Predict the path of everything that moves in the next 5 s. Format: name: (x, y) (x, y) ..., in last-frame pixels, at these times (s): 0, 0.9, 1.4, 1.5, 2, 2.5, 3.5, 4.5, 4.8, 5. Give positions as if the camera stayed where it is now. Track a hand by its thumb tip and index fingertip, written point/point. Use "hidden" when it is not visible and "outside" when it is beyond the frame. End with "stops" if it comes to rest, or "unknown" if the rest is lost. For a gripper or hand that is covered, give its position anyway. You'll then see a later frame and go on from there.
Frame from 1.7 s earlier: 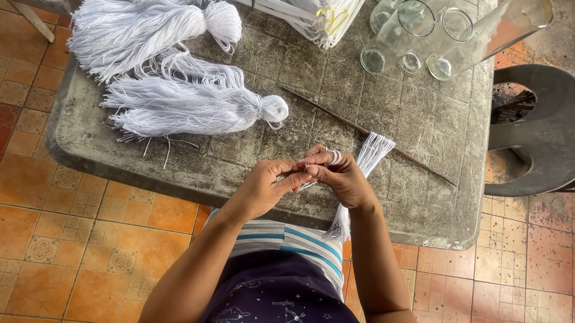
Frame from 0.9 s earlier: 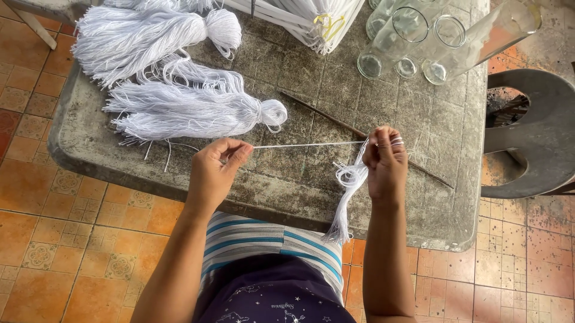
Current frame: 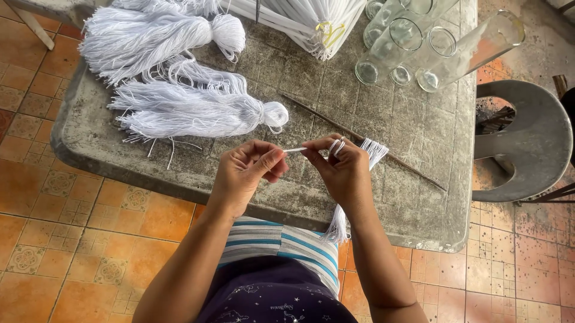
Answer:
bunch of knotted white strings: (336, 149) (333, 181) (335, 179) (332, 184) (329, 188) (323, 188) (325, 189) (322, 192) (326, 177) (322, 179)
white string: (295, 150) (289, 190) (332, 155) (333, 155) (337, 151) (325, 161) (322, 161) (321, 163) hidden hidden
left hand: (282, 153)/(283, 158) (326, 161)/(327, 157) (335, 165)/(322, 152) (329, 156)/(324, 156) (330, 155)/(335, 153) (325, 152)/(322, 155) (314, 148)/(315, 152) (310, 170)/(316, 168) (300, 200)/(295, 210) (279, 162)/(275, 161)
right hand: (303, 150)/(303, 147) (324, 164)/(325, 154) (324, 145)/(325, 148) (323, 152)/(326, 153) (336, 155)/(334, 159) (337, 149)/(329, 161) (340, 153)/(325, 155) (329, 134)/(305, 126) (366, 125)/(351, 123) (323, 123)/(320, 125)

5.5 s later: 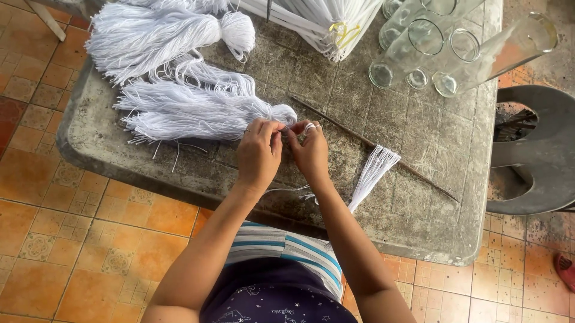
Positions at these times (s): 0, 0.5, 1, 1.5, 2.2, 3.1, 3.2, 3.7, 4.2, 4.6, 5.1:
bunch of knotted white strings: (309, 192) (343, 185) (374, 160) (378, 191) (342, 188) (345, 192) (344, 193) (341, 192) (341, 194) (352, 170) (353, 168)
white string: hidden (332, 142) (325, 188) (329, 157) (327, 159) (324, 191) (323, 191) (320, 183) stops
left hand: (277, 136)/(281, 129) (282, 138)/(287, 124) (330, 154)/(349, 138) (281, 160)/(279, 174) (289, 154)/(303, 160) (331, 169)/(329, 178) (330, 170)/(327, 177) (325, 166)/(324, 167) (324, 166)/(323, 170) (326, 167)/(326, 172) (325, 167)/(322, 176)
right hand: (290, 132)/(293, 133) (393, 158)/(393, 159) (328, 165)/(331, 157) (394, 149)/(398, 147) (339, 162)/(334, 162) (332, 165)/(327, 164) (330, 164)/(326, 165) (332, 162)/(325, 159) (326, 166)/(323, 157) (325, 168)/(321, 159) (322, 166)/(320, 161)

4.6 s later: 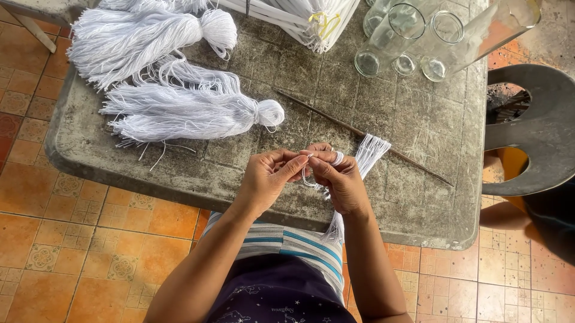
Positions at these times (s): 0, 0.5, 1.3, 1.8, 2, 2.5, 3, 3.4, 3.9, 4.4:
bunch of knotted white strings: (336, 160) (337, 158) (332, 159) (331, 159) (327, 175) (343, 182) (351, 151) (322, 183) (337, 169) (319, 178)
white string: (304, 170) (302, 172) (300, 177) (299, 178) (317, 159) (318, 149) (309, 161) (280, 178) (326, 151) (327, 156)
left hand: (309, 159)/(310, 163) (308, 158)/(307, 168) (304, 149)/(306, 159) (300, 149)/(301, 155) (308, 162)/(322, 157) (287, 158)/(290, 165) (302, 178)/(309, 181) (315, 166)/(314, 161) (326, 182)/(323, 179) (317, 156)/(318, 154)
right hand: (309, 160)/(305, 151) (306, 158)/(304, 153) (305, 156)/(304, 160) (304, 160)/(303, 162) (311, 147)/(308, 150) (338, 147)/(350, 142) (308, 157)/(308, 151) (324, 166)/(324, 164) (328, 147)/(329, 145) (331, 160)/(329, 162)

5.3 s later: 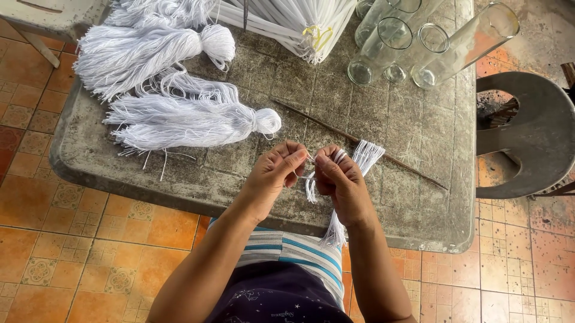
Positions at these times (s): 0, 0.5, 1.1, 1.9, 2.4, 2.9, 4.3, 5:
bunch of knotted white strings: (311, 184) (312, 182) (312, 182) (311, 184) (310, 185) (303, 189) (323, 168) (318, 179)
white string: (309, 159) (306, 156) (304, 157) (303, 162) (306, 158) (309, 171) hidden hidden
left hand: (303, 155)/(306, 161) (297, 150)/(302, 153) (294, 150)/(300, 153) (302, 161)/(301, 162) (297, 161)/(289, 147) (295, 174)/(288, 156) (302, 189)/(303, 190) (278, 204)/(277, 194)
right hand: (321, 158)/(316, 160) (319, 163)/(315, 162) (313, 160)/(310, 162) (300, 165)/(303, 159) (313, 158)/(310, 161) (318, 174)/(316, 179) (359, 134)/(319, 130) (372, 126)/(359, 131)

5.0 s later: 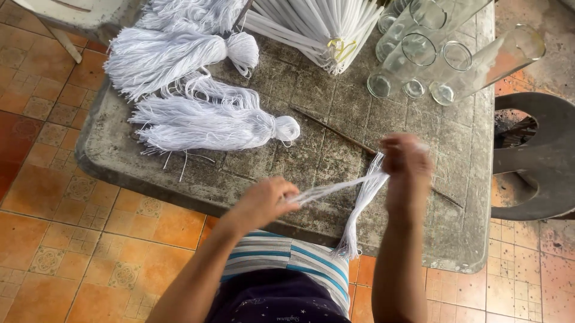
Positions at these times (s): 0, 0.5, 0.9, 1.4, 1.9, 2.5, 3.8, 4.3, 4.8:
bunch of knotted white strings: (340, 187) (317, 183) (352, 180) (364, 187) (357, 160) (353, 180) (356, 198) (350, 161) (340, 151)
white string: hidden hidden (329, 150) (358, 160) (304, 179) (294, 173) (342, 165) (315, 194) (319, 179)
left hand: (297, 209)/(296, 200) (284, 136)/(288, 124) (284, 138)/(289, 126) (334, 180)/(346, 187) (272, 169)/(271, 166) (279, 164)/(273, 169) (331, 177)/(336, 177) (314, 163)/(315, 163) (302, 164)/(305, 162)
right hand: (398, 138)/(384, 142) (289, 146)/(292, 146) (399, 170)/(403, 180) (386, 143)/(386, 143) (331, 174)/(338, 161) (301, 183)/(309, 181) (359, 150)/(357, 152) (325, 174)/(330, 156) (319, 163)/(324, 159)

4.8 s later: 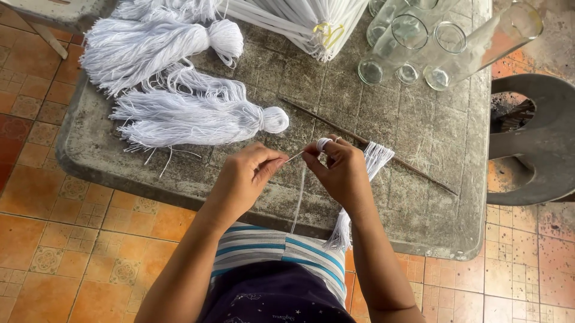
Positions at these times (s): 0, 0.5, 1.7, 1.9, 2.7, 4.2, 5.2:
bunch of knotted white strings: (323, 144) (315, 145) (322, 197) (322, 199) (322, 204) (307, 179) (301, 205)
white string: (302, 175) (302, 164) (316, 163) (312, 165) (307, 170) (297, 199) hidden
left hand: (282, 160)/(286, 157) (305, 181)/(310, 174) (314, 162)/(308, 161) (305, 156)/(301, 158) (299, 164)/(300, 168) (286, 144)/(291, 141) (268, 128)/(267, 127)
right hand: (302, 157)/(307, 153) (283, 153)/(283, 154) (313, 157)/(313, 155) (313, 165)/(313, 166) (316, 162)/(312, 169) (321, 153)/(311, 160) (284, 128)/(290, 127)

